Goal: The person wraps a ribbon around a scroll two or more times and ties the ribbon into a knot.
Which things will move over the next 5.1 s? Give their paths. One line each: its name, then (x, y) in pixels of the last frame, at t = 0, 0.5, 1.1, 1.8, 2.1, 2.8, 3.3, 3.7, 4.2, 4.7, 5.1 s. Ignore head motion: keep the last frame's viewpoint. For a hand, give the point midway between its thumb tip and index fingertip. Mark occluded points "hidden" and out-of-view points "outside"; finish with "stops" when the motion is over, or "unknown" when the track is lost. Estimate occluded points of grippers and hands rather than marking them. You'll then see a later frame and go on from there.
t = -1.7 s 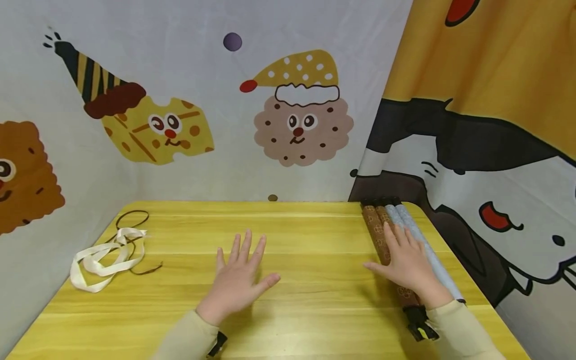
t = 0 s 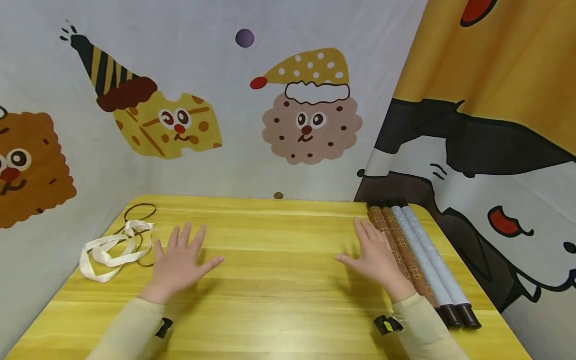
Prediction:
white ribbon: (113, 254) (113, 254) (113, 254) (142, 243) (142, 244) (134, 243) (145, 229) (167, 225) (190, 252) (192, 264) (206, 264)
left hand: (214, 243) (177, 242) (135, 253) (122, 267) (118, 258) (109, 195) (140, 154) (164, 156) (209, 202) (229, 223) (233, 227)
right hand: (349, 238) (336, 242) (318, 252) (282, 260) (276, 262) (272, 256) (268, 231) (265, 225) (261, 213) (249, 222) (233, 243)

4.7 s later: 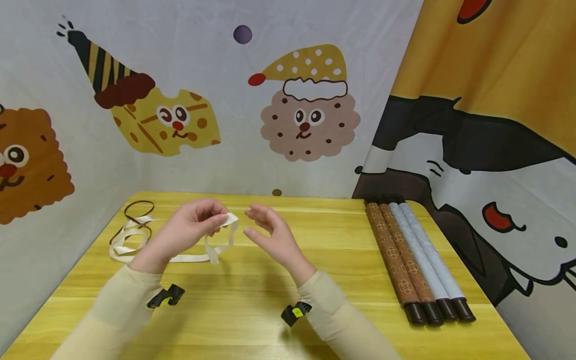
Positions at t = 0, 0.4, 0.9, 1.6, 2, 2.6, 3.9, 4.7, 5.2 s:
white ribbon: (193, 258) (201, 258) (209, 257) (234, 252) (235, 253) (240, 252) (285, 188) (275, 240) (277, 244)
left hand: (228, 220) (231, 223) (224, 220) (184, 216) (175, 248) (168, 259) (149, 199) (170, 227) (176, 234)
right hand: (248, 218) (232, 239) (257, 223) (300, 194) (303, 196) (315, 195) (445, 170) (405, 223) (401, 230)

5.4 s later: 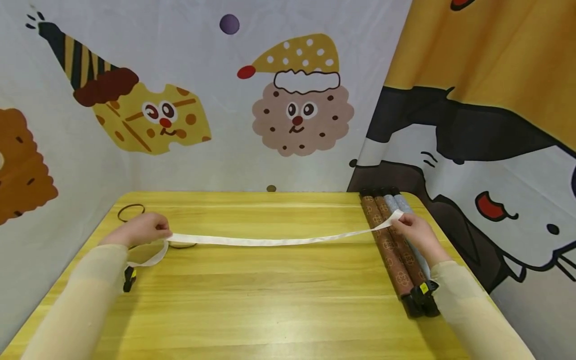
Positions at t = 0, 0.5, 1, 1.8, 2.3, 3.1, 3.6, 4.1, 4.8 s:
right hand: (397, 225) (395, 224) (383, 198) (375, 230) (386, 226) (388, 248) (386, 248) (390, 241) (390, 233)

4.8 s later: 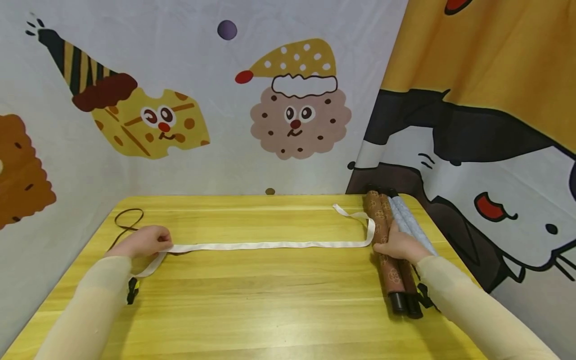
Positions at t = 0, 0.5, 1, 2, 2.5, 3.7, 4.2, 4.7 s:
brown patterned double-roll scroll: (389, 250) (378, 238) (325, 244) (291, 249) (288, 252) stops
left hand: (171, 249) (172, 249) (172, 250) (174, 250) (174, 250) (169, 252) (170, 238) (153, 227)
right hand: (389, 235) (375, 226) (322, 249) (284, 253) (288, 244) (383, 228) (396, 196) (423, 184)

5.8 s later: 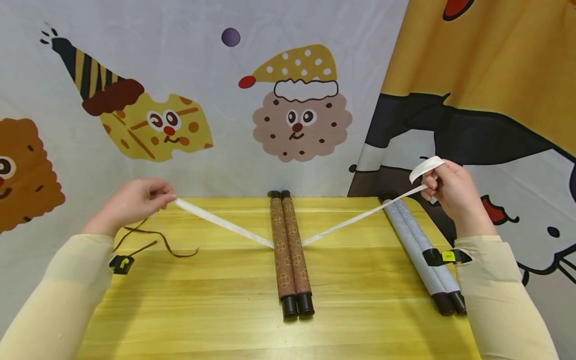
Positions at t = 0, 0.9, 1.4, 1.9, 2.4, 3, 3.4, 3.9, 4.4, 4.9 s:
white ribbon: (265, 242) (264, 246) (262, 247) (261, 242) (262, 240) (209, 221) (255, 235) (274, 236) (285, 237) (285, 238)
left hand: (173, 200) (176, 197) (170, 205) (168, 208) (171, 206) (174, 204) (183, 212) (192, 217) (216, 220) (222, 225)
right hand: (431, 170) (418, 153) (346, 138) (249, 188) (261, 199) (218, 225) (235, 207) (290, 170) (334, 181) (346, 191)

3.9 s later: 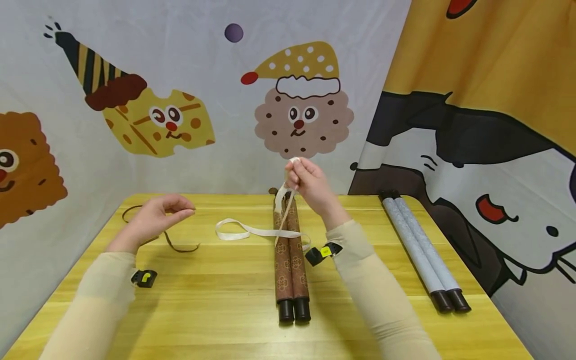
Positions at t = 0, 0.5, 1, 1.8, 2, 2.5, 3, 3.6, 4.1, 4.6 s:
white ribbon: (275, 232) (286, 233) (285, 234) (287, 235) (287, 235) (283, 236) (283, 235) (293, 234) stops
left hand: (193, 212) (217, 215) (223, 221) (221, 216) (214, 215) (212, 248) (265, 229) (294, 231) (292, 240) (287, 243)
right hand: (291, 167) (335, 177) (347, 188) (347, 190) (347, 190) (344, 185) (343, 185) stops

